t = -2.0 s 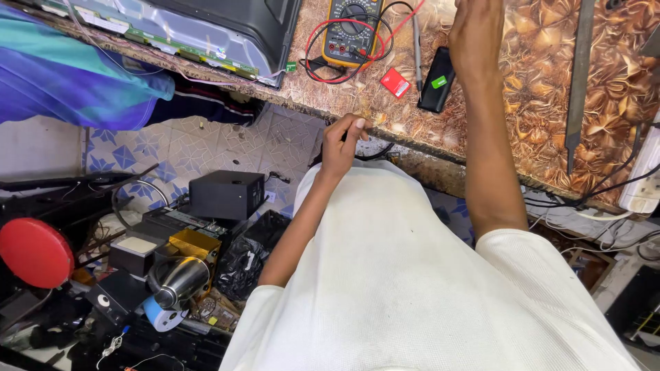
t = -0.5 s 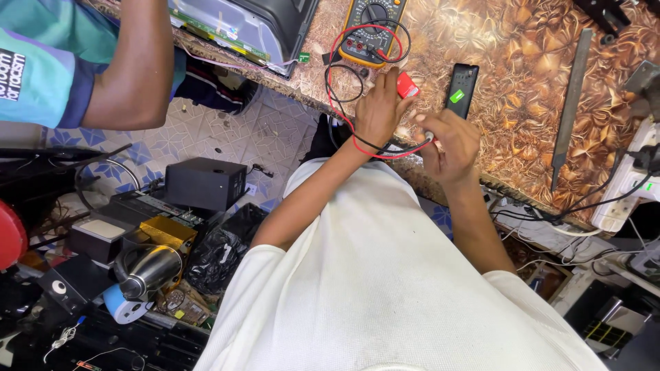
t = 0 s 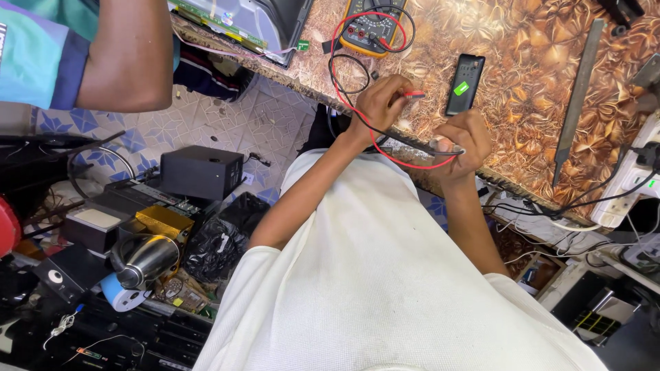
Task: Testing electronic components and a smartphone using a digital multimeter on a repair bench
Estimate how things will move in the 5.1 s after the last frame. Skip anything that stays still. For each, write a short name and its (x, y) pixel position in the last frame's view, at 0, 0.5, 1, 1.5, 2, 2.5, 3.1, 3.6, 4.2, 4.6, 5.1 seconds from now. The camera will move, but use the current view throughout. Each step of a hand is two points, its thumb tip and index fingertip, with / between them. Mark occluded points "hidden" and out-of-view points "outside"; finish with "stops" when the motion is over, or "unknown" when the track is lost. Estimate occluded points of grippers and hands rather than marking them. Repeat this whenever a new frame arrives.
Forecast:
orange and grey digital multimeter: (373, 19) (373, 19) (373, 19) (373, 19) (373, 19) (373, 19) (373, 19) outside outside outside outside
grey test probe with black lead: (445, 149) (454, 115) (450, 104) (443, 101) (444, 94) (409, 107) (425, 105) (434, 95) (366, 70) stops
red test probe with red lead: (452, 158) (455, 121) (459, 114) (451, 107) (449, 104) (420, 115) (432, 114) (447, 100) (361, 73) (373, 78) (375, 78)
left hand: (407, 100)/(410, 92) (412, 98)/(415, 94) (411, 100)/(416, 94) (413, 101)/(424, 94) (418, 105)/(422, 100) (389, 104)/(387, 88) (408, 130)/(405, 83) outside (367, 16)/outside (369, 7)/(386, 5) outside
right hand: (440, 145)/(434, 132) (453, 112)/(446, 109) (449, 97)/(444, 97) (437, 90)/(437, 94) (436, 82)/(436, 86) (402, 112)/(397, 95) (396, 110)/(404, 105) (423, 97)/(414, 85) (369, 75)/(366, 62) (378, 78)/(371, 66) (376, 78)/(371, 68)

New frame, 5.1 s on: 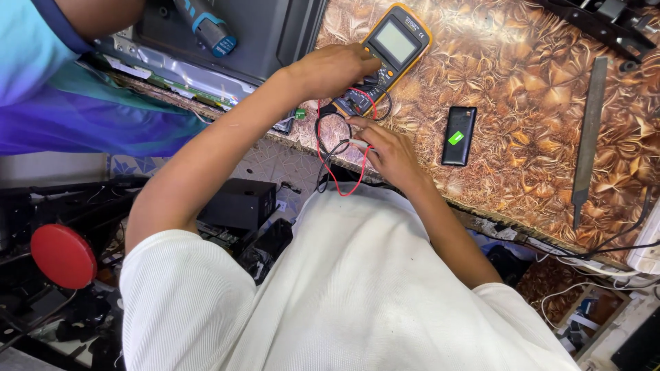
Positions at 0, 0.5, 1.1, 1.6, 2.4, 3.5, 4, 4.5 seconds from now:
orange and grey digital multimeter: (382, 62) (360, 60) (358, 63) (358, 75) stops
grey test probe with black lead: (359, 143) (385, 145) (390, 158) (396, 152) (400, 164) (385, 153) stops
red test probe with red lead: (363, 147) (386, 147) (387, 149) (403, 148) (405, 159) (439, 167) stops
left hand: (351, 77)/(361, 75) (342, 59)/(329, 62) (335, 66)/(327, 72) (405, 164)/(400, 134) (399, 159)/(407, 141) (345, 160)/(352, 119) (331, 167)/(325, 141) (336, 169)/(339, 152)
right hand: (364, 147)/(358, 140) (377, 145)/(379, 141) (383, 153)/(383, 146) (392, 152)/(400, 138) (395, 151)/(404, 130) outside unknown

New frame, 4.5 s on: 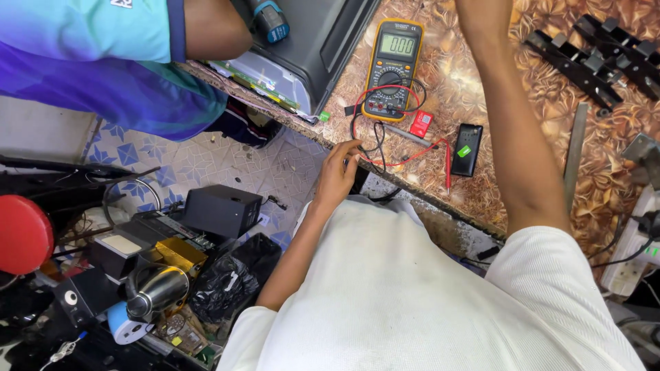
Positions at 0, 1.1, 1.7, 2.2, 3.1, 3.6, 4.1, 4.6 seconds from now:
small green sticker: (464, 151) (464, 151) (468, 139) (468, 136) (470, 138) (470, 144) (457, 147) (450, 141)
left hand: (354, 156)/(361, 141) (346, 157)/(351, 148) (345, 160)/(348, 153) (359, 159)/(363, 149) (370, 161)/(378, 149) (453, 145)/(457, 138) (449, 147)/(452, 148) (444, 142)/(447, 138)

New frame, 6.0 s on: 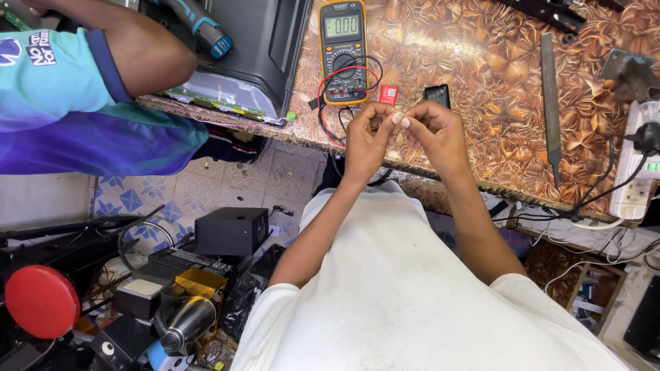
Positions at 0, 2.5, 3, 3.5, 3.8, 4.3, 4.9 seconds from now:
black keypad phone: (437, 98) (389, 88) (348, 65) (331, 66) (370, 31) (423, 35) (353, 67)
left hand: (395, 116)/(397, 112) (392, 127)/(396, 125) (361, 104)/(364, 101) (352, 102)/(354, 99) (380, 74)/(378, 67) outside (356, 58)/(362, 61)
right hand: (404, 120)/(404, 120) (457, 27)/(439, 41) unknown

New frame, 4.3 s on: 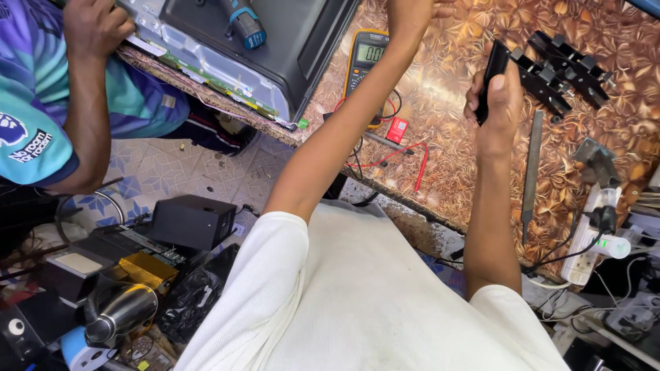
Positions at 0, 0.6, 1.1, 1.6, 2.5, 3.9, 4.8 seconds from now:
black keypad phone: (492, 80) (434, 88) (420, 112) (419, 132) (415, 160) (400, 159) (384, 161)
left hand: outside (405, 82)/(407, 87) (411, 112)/(414, 101) (393, 117)/(399, 103) (407, 145)/(408, 123) (407, 143)/(403, 126) (379, 122)/(396, 133)
right hand: (498, 75)/(487, 47) (418, 110)/(427, 63) (418, 128)/(429, 84) (438, 144)/(436, 125) (427, 153)/(406, 150) (425, 163)/(408, 143) (390, 179)/(388, 162)

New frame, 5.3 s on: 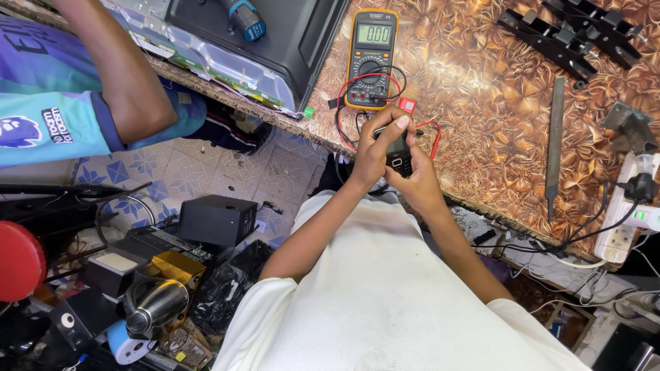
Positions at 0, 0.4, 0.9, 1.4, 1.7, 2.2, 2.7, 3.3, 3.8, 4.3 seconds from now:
black keypad phone: (397, 151) (404, 147) (471, 102) (455, 88) (454, 88) (455, 85) (440, 46) (434, 26) (440, 9) (436, 21)
grey test probe with black lead: (400, 128) (400, 128) (400, 128) (402, 128) (399, 128) (378, 86) (337, 125) (301, 120) (318, 127) (304, 145)
left hand: (406, 120)/(417, 132) (400, 112)/(422, 115) (401, 119)/(408, 109) (393, 128)/(393, 121) (386, 127)/(386, 121) (373, 107)/(366, 102) (333, 132)/(341, 118) (302, 111)/(302, 83) (325, 116)/(330, 98) (315, 126)/(312, 121)
right hand: (385, 165)/(390, 148) (388, 159)/(396, 144) (454, 114)/(481, 98) (446, 101)/(474, 79) (442, 97)/(471, 77) (444, 94)/(469, 82) (429, 58)/(454, 41) (437, 83)/(461, 75) (429, 24)/(453, 3) (424, 25)/outside

